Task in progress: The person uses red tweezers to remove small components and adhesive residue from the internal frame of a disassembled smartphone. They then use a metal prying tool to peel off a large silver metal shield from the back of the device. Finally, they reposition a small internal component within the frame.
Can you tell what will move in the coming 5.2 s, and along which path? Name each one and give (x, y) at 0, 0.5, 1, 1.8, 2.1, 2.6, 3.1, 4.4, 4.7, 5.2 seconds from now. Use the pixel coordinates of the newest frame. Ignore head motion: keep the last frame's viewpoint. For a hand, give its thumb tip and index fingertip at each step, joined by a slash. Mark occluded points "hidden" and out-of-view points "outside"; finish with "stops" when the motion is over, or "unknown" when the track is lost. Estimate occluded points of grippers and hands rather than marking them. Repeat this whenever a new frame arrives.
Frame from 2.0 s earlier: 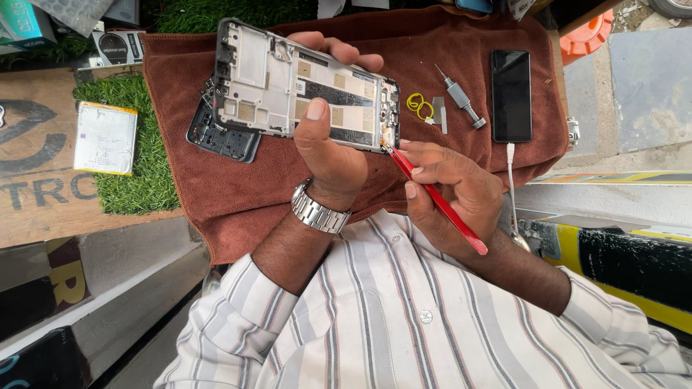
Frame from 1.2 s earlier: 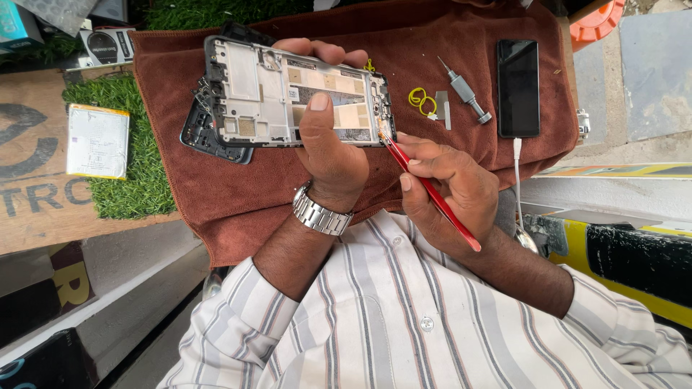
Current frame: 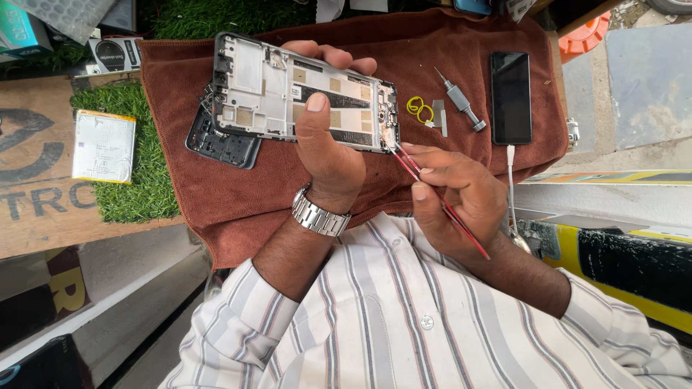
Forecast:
silver smartphone midframe: (306, 95) (322, 89) (359, 89) (368, 90) (372, 91) (374, 92) (380, 96) (362, 117) (383, 113) (383, 113)
red tweezers: (439, 200) (469, 161) (447, 166) (444, 173) (440, 174) (449, 169) (449, 169) (509, 135) (528, 147) (535, 163)
small orange flex cable: hidden hidden hidden hidden hidden hidden (402, 171) (444, 132) (454, 138) (471, 155)
left hand: (321, 102)/(317, 54) (341, 92)/(349, 53) (377, 94)/(389, 65) (386, 95)/(396, 65) (391, 98)/(400, 72) (393, 96)/(403, 74) (399, 97)/(408, 79) (352, 117)/(337, 118) (425, 100)/(419, 77) (469, 157)/(451, 156)
right hand: (419, 186)/(433, 175) (452, 149)/(439, 125) (398, 174)/(420, 160) (401, 172)/(413, 164) (403, 175)/(415, 163) (411, 166)/(431, 154) (413, 169)/(434, 159) (468, 133)/(491, 114) (479, 142)/(510, 121) (487, 159)/(518, 136)

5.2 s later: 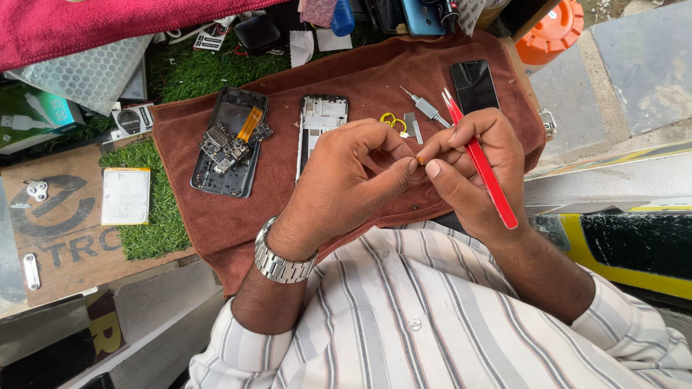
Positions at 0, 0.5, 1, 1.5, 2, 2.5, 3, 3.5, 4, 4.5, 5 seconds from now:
red tweezers: (480, 160) (472, 161) (474, 157) (456, 170) (470, 161) (444, 144) (428, 155) (424, 147) stops
small orange flex cable: (419, 161) (414, 159) (412, 151) (404, 139) (396, 128) (387, 116) (401, 121) (411, 128) stops
left hand: (413, 164)/(399, 165) (416, 174)/(403, 161) (404, 155)/(402, 152) (403, 167)/(381, 167) (418, 160)/(418, 149) (380, 123)/(391, 114) (392, 126)/(404, 123) (402, 132)/(411, 130) stops
right hand: (438, 163)/(459, 139) (429, 155)/(457, 144) (434, 147)/(458, 138) (417, 167)/(439, 151) (431, 152)/(455, 143) (396, 204)/(426, 113) (418, 164)/(431, 143) (416, 158)/(425, 141) (416, 156)/(423, 144) (414, 160)/(421, 138) (417, 158)/(421, 138)

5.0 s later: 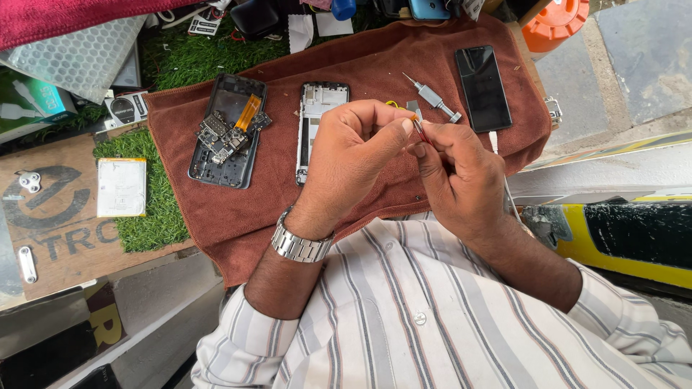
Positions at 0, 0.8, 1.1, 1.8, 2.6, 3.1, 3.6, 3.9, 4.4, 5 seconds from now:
silver smartphone midframe: (317, 124) (317, 124) (317, 124) (317, 124) (317, 124) (317, 124) (321, 138) (338, 123) (375, 118) (385, 150)
red tweezers: (423, 135) (423, 135) (422, 137) (423, 137) (447, 144) (437, 135) (423, 136) (420, 156) (409, 162) (409, 162)
small orange flex cable: (413, 117) (412, 116) (411, 117) (415, 119) (412, 134) (410, 141) (379, 156) (379, 156) hidden hidden
left hand: (408, 124)/(414, 122) (404, 121)/(412, 119) (405, 120)/(412, 116) (410, 127)/(414, 123) (415, 139)/(406, 149) (359, 129)/(340, 124) (341, 150)/(307, 97) (342, 101)/(348, 83) (379, 118)/(384, 103) (386, 135)/(380, 131)
right hand: (419, 148)/(424, 127) (418, 147)/(424, 128) (418, 150)/(424, 130) (419, 148)/(421, 132) (426, 140)/(422, 135) (423, 136)/(421, 134) (411, 142)/(406, 134) (424, 139)/(417, 112) (423, 124)/(429, 88) (444, 97)/(433, 110)

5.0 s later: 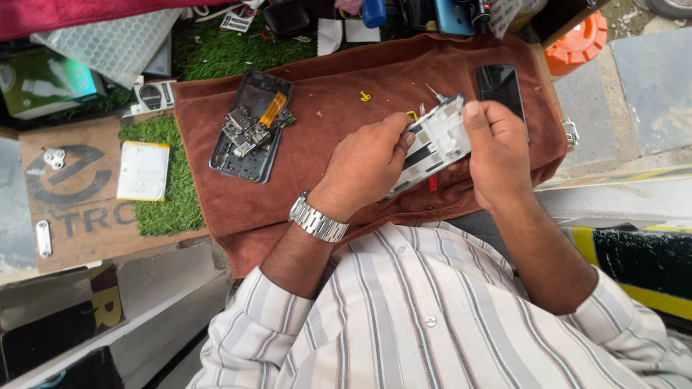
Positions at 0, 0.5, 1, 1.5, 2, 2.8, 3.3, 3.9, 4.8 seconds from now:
silver smartphone midframe: (427, 146) (399, 174) (403, 180) (394, 142) (377, 228) (402, 219) (432, 152) (434, 153) (453, 179)
left hand: (411, 137)/(405, 133) (427, 134)/(401, 146) (421, 136)/(402, 152) (429, 122)/(396, 112) (390, 129)/(395, 174) (412, 139)/(426, 159) (418, 109)/(426, 86) (418, 108)/(429, 104) (447, 145)/(457, 142)
right hand: (472, 105)/(458, 117) (443, 123)/(439, 143) (452, 122)/(442, 138) (475, 133)/(422, 136) (425, 177)/(401, 210) (433, 163)/(405, 196) (462, 154)/(458, 177) (461, 160)/(461, 178) (474, 150)/(464, 142)

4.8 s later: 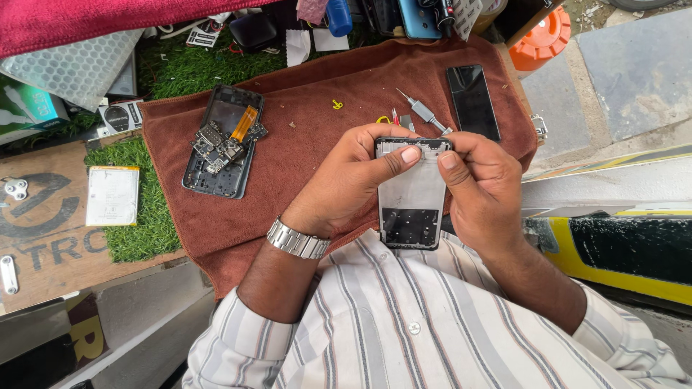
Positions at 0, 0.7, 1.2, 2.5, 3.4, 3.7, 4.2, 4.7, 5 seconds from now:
silver smartphone midframe: (412, 192) (406, 182) (404, 181) (407, 152) (407, 159) (406, 160) (401, 190) (393, 124) (389, 121)
left hand: (415, 153)/(425, 149) (419, 158)/(422, 140) (422, 154)/(424, 141) (405, 142)/(407, 118) (408, 150)/(410, 129) (406, 151)/(408, 131) (414, 170)/(420, 167) (407, 151)/(396, 117) (400, 142)/(394, 128)
right hand: (443, 156)/(433, 148) (439, 155)/(429, 139) (431, 160)/(430, 148) (434, 147)/(417, 141) (406, 168)/(413, 138) (405, 167)/(410, 143) (431, 155)/(430, 133) (397, 172)/(388, 170) (396, 178)/(390, 182)

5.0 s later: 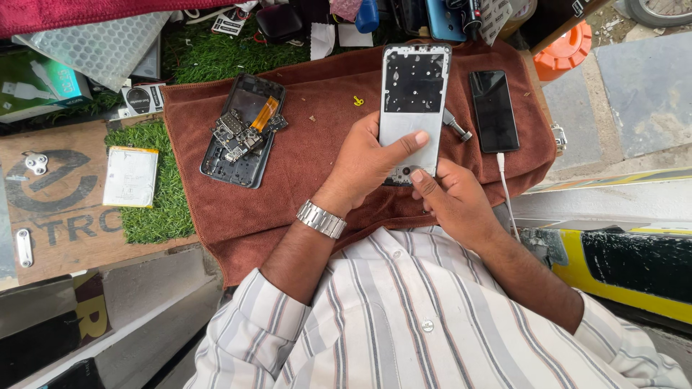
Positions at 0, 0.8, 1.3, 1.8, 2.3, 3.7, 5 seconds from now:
silver smartphone midframe: (413, 116) (445, 111) (460, 125) (430, 97) (347, 80) (468, 116) (397, 94)
left hand: (424, 138)/(418, 123) (438, 146)/(425, 129) (447, 156)/(429, 145) (440, 134)/(420, 123) (369, 87)/(360, 79) (442, 147)/(428, 141) (408, 112)/(408, 102)
right hand: (415, 175)/(408, 178) (416, 170)/(407, 170) (429, 160)/(421, 169) (431, 162)/(433, 173) (440, 188)/(437, 194) (415, 161)/(411, 175) unknown

